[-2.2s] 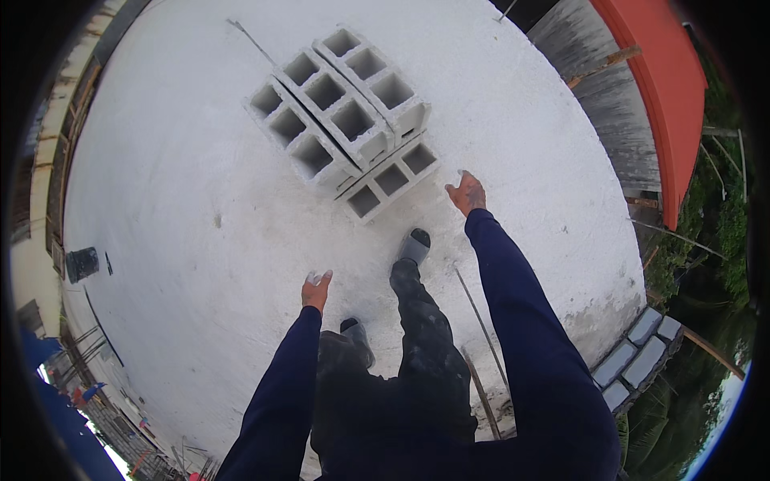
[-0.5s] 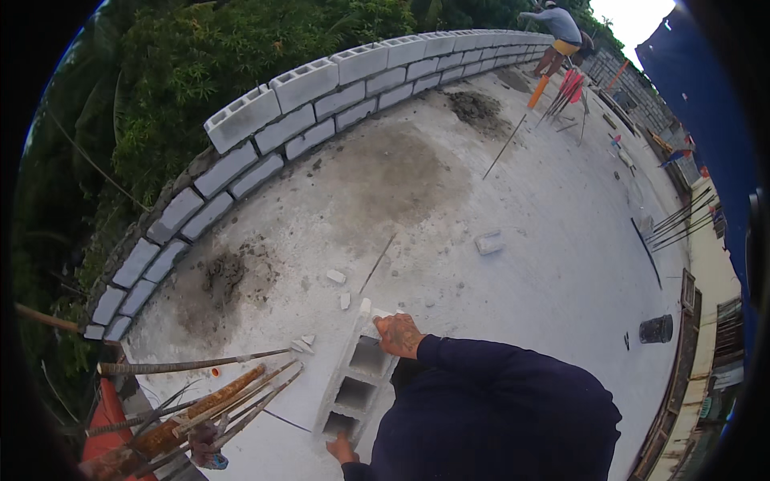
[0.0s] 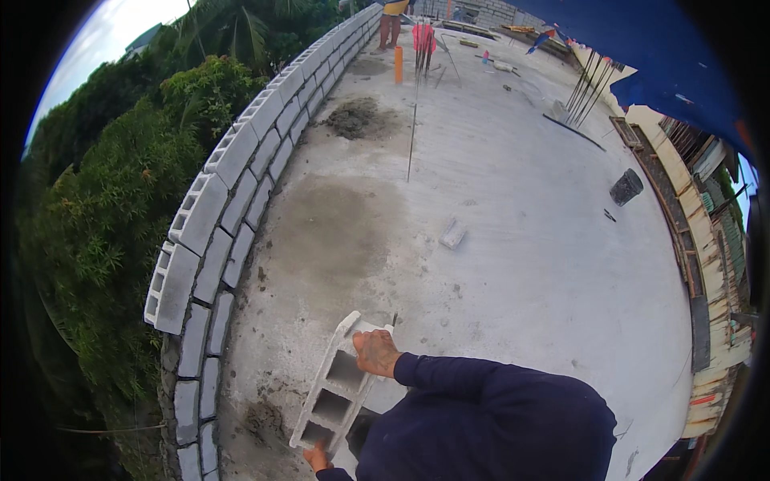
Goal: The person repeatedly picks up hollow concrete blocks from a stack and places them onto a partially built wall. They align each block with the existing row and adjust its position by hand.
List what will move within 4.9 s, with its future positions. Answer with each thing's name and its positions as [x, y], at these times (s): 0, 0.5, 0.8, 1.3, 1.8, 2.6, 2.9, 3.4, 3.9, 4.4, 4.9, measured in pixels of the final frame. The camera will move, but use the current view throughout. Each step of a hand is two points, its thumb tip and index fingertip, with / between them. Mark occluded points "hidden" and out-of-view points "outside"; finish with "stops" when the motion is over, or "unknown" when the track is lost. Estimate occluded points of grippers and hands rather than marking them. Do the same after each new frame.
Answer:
gray hollow concrete block: [334, 392] [202, 390] [157, 381] [150, 376] [153, 373] [158, 373] stops
left hand: [323, 439]/[314, 437] [217, 437]/[219, 439] [171, 430]/[173, 432] [160, 418]/[163, 423] [161, 412]/[164, 418] [164, 409]/[167, 414] stops
right hand: [362, 353]/[363, 347] [219, 343]/[220, 328] [167, 337]/[166, 323] [158, 340]/[158, 326] [162, 338]/[163, 325] [167, 339]/[169, 326] stops

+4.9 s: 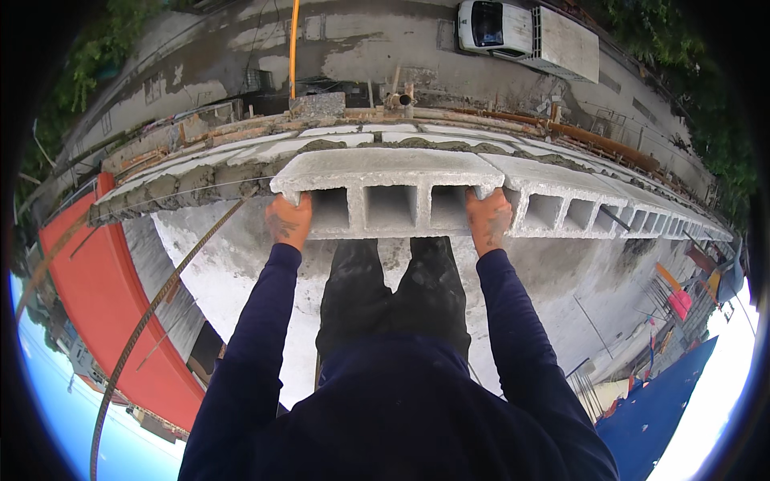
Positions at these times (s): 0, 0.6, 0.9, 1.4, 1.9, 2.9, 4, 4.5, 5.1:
gray hollow concrete block: [389, 197] [378, 184] [386, 177] [379, 177] [377, 185] [384, 196] [376, 182] [417, 173] [395, 179]
right hand: [469, 192]/[488, 200] [464, 189]/[485, 187] [466, 185]/[487, 184] [463, 185]/[484, 186] [465, 186]/[485, 191] [467, 199]/[487, 199] [463, 193]/[481, 191] [476, 186]/[502, 181] [479, 190]/[498, 186]

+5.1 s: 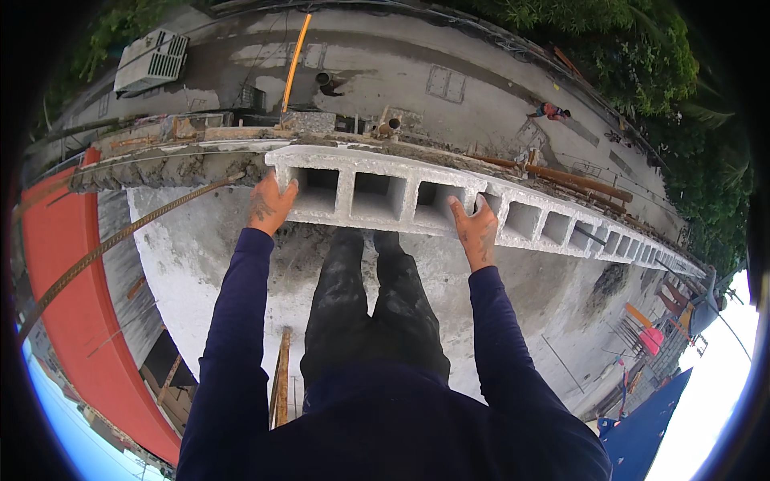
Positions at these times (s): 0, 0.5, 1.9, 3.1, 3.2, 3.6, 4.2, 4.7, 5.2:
gray hollow concrete block: [377, 192] [356, 194] [419, 157] [377, 189] stops
left hand: [295, 182]/[278, 174] [281, 184]/[271, 175] [274, 294]/[271, 297] [295, 198]/[280, 182] [294, 198]/[278, 182] [297, 205]/[271, 181] [292, 208]/[263, 183] [288, 287]/[271, 277] [425, 355]/[426, 358]
right hand: [462, 198]/[479, 199] [474, 206]/[474, 225] [486, 184]/[504, 184] [449, 207]/[468, 209] [448, 207]/[467, 209] [474, 206]/[478, 214] [459, 212]/[464, 229] [477, 251]/[499, 260] [384, 320]/[404, 300]

